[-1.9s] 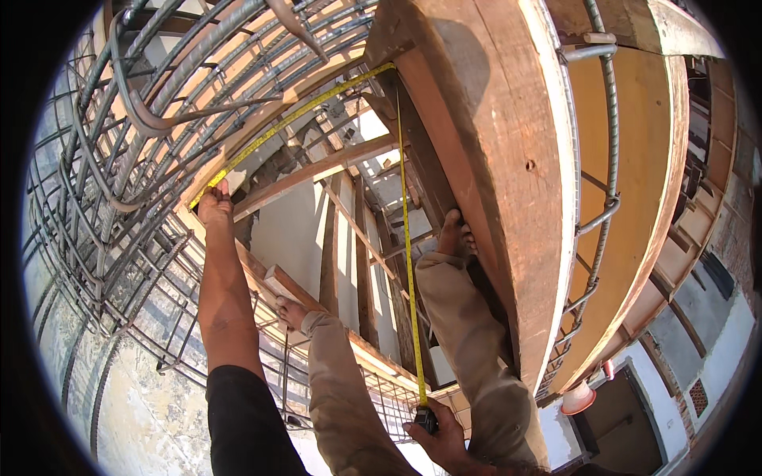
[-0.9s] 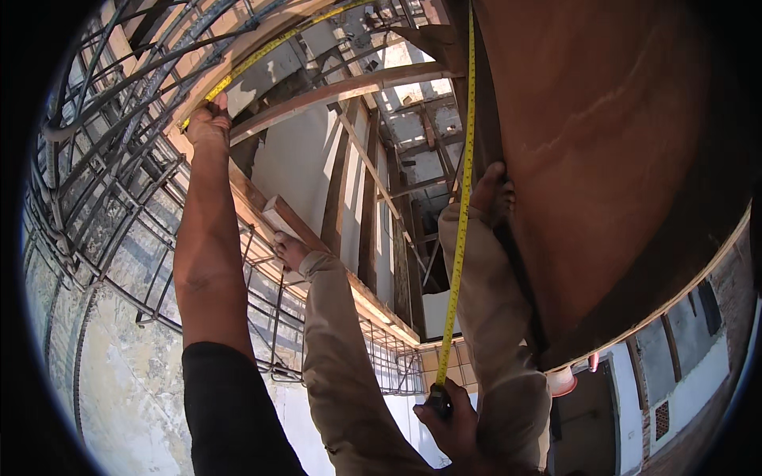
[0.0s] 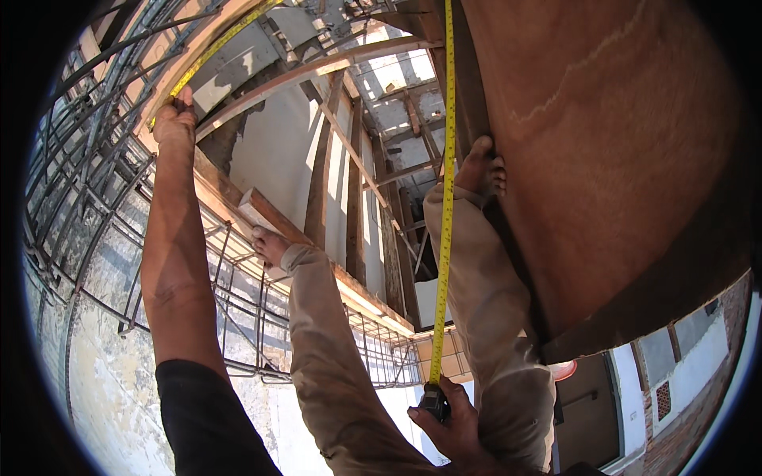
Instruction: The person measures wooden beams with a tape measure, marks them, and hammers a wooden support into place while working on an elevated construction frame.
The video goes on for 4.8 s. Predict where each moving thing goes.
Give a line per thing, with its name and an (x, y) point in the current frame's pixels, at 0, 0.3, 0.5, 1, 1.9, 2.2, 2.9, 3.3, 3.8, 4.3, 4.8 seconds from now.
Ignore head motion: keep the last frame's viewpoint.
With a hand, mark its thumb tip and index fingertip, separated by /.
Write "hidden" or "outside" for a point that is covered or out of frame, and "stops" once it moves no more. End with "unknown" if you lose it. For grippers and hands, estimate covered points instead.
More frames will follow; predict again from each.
black tape measure with yellow blade: (435, 402) (433, 402) (432, 401) (431, 401) (432, 399) (432, 399) (426, 440) outside (636, 325) (580, 351) (537, 337)
right hand: (409, 413)/(436, 380) (408, 412)/(434, 380) (407, 413)/(432, 380) (407, 410)/(431, 379) (410, 409)/(431, 379) (411, 405)/(431, 376) (388, 386)/(410, 342) outside/(485, 436) (640, 325)/(641, 309) (585, 343)/(591, 341) (540, 334)/(547, 334)

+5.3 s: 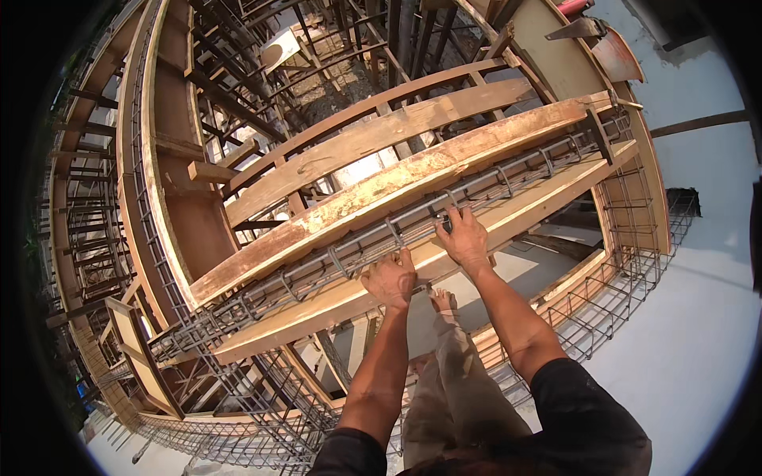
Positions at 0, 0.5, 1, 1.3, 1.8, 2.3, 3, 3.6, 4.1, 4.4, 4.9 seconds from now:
black tape measure with yellow blade: (446, 223) (442, 226) (437, 217) (434, 222) (516, 266) hidden hidden hidden hidden hidden (576, 415)
left hand: (404, 250)/(393, 259) (394, 257)/(384, 267) (386, 256)/(370, 266) (384, 261)/(372, 271) (382, 262)/(370, 272) (427, 347)/(422, 346) (460, 281)/(451, 278) (453, 318)/(448, 316) (446, 326)/(442, 326) (444, 292)/(438, 293) (518, 281)/(509, 284)
right hand: (441, 226)/(451, 210) (435, 231)/(444, 216) (432, 233)/(437, 217) (431, 237)/(433, 223) (507, 272)/(504, 256) (580, 351)/(578, 350) (602, 350)/(597, 350) (599, 357)/(594, 356) (590, 370)/(585, 368) (577, 384)/(574, 380) (591, 401)/(585, 401)

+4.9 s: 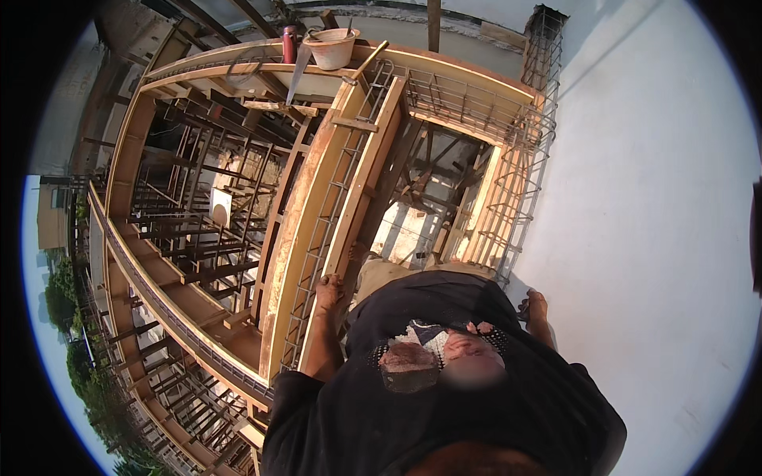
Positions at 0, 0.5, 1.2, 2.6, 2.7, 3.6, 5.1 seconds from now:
black tape measure with yellow blade: (524, 311) (514, 284) (495, 239) (601, 215) (589, 206) hidden (695, 217)
left hand: (338, 276)/(334, 280) (357, 314)/(357, 317) (327, 244)/(328, 249) (355, 255)/(355, 255) (352, 255)/(353, 256) (381, 297)/(383, 298) (362, 235)/(360, 237)
right hand: (529, 290)/(527, 292) (522, 282)/(517, 282) (491, 216)/(492, 217) (598, 182)/(613, 173) (584, 180)/(593, 173) (503, 182)/(503, 185) (706, 210)/(716, 186)

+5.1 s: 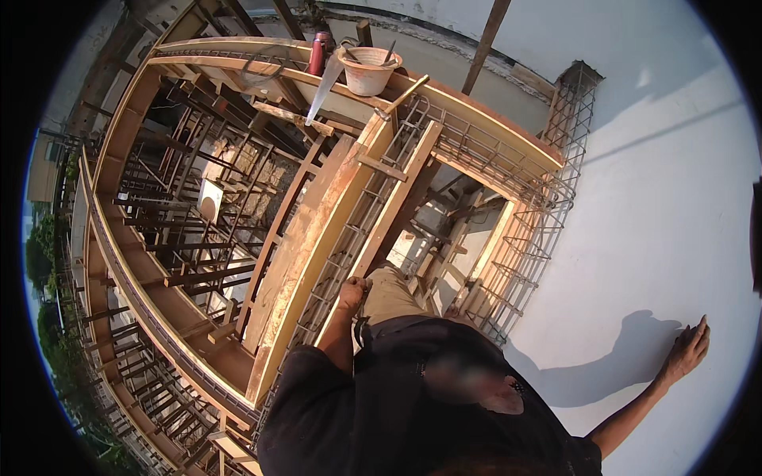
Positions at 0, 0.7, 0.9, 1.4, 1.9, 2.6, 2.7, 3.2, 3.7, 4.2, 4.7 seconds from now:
black tape measure with yellow blade: (685, 338) (676, 353) (672, 347) (672, 350) (648, 314) (504, 249) (501, 224) (426, 80) (370, 67) hidden hidden
left hand: (375, 283)/(374, 286) (378, 209)/(371, 213) (381, 210)/(376, 213) (364, 263)/(363, 264) (388, 215)/(388, 220) (371, 174)/(362, 186) (375, 166)/(375, 178) (374, 167)/(375, 180) (375, 170)/(375, 182) stops
right hand: (695, 333)/(708, 320) (680, 344)/(696, 325) (678, 342)/(694, 324) (679, 342)/(694, 327) (646, 298)/(663, 298) (507, 234)/(500, 234) (500, 211)/(494, 210) (419, 81)/(427, 74) (367, 70)/(373, 63) (373, 68)/(371, 66) (438, 98)/(448, 90)

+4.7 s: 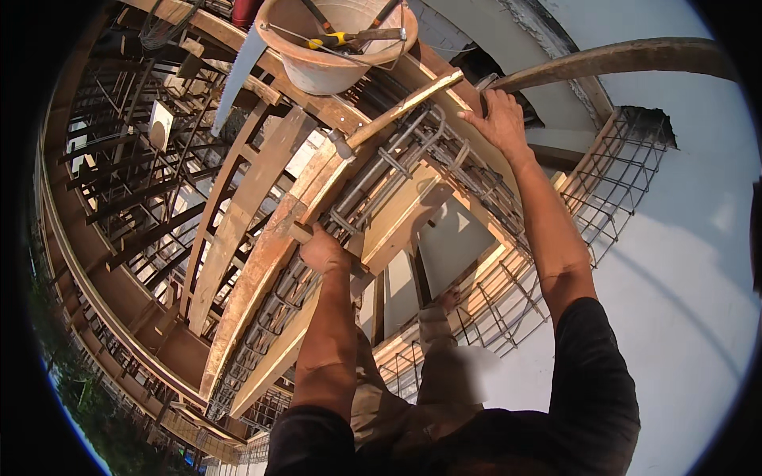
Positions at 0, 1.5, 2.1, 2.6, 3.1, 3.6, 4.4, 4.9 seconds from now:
short wooden strip: (326, 250) (333, 257) (331, 246) (332, 245) (331, 246) (324, 241) (331, 246) (373, 205)
left hand: (324, 220)/(328, 236) (330, 238)/(328, 249) (329, 228)/(328, 241) (326, 222)/(325, 238) (327, 219)/(326, 234) (323, 216)/(325, 226) (348, 236)/(331, 245) (387, 212)/(370, 213)
right hand: (472, 114)/(494, 99) (472, 125)/(496, 109) (474, 122)/(495, 104) (471, 108)/(493, 96) (472, 104)/(497, 88) (469, 96)/(493, 79) (459, 99)/(481, 81) (421, 101)/(404, 83)

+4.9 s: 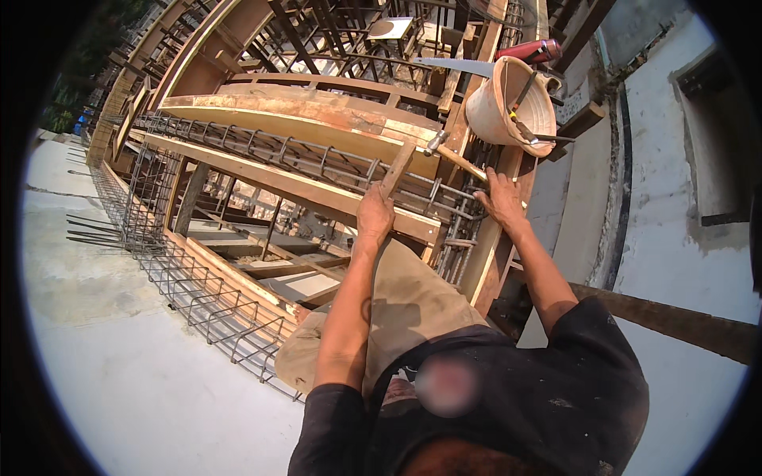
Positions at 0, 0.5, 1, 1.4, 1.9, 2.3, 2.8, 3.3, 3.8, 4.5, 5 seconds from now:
hammer with wooden handle: (462, 162) (470, 154) (467, 155) (467, 155) (465, 154) (465, 154) (467, 153) (464, 152) (460, 166) (516, 110) (522, 117)
short wooden strip: (392, 180) (406, 184) (408, 181) (412, 183) stops
left hand: (386, 199)/(380, 187) (402, 201)/(394, 189) (403, 202)/(396, 186) (406, 202)/(396, 191) (417, 198)/(401, 194) (417, 199)/(398, 191) (377, 221)/(362, 209) (348, 259)/(340, 241) (305, 329)/(295, 318) (311, 333)/(300, 323) (315, 331)/(305, 322)
right hand: (482, 191)/(489, 173) (484, 181)/(494, 176) (482, 180)/(491, 174) (482, 180)/(489, 174) (482, 180)/(489, 172) (482, 179)/(488, 171) (484, 179)/(490, 170) (483, 178)/(491, 172) (482, 194)/(488, 180) (529, 123)/(531, 112) (528, 103)/(531, 87)

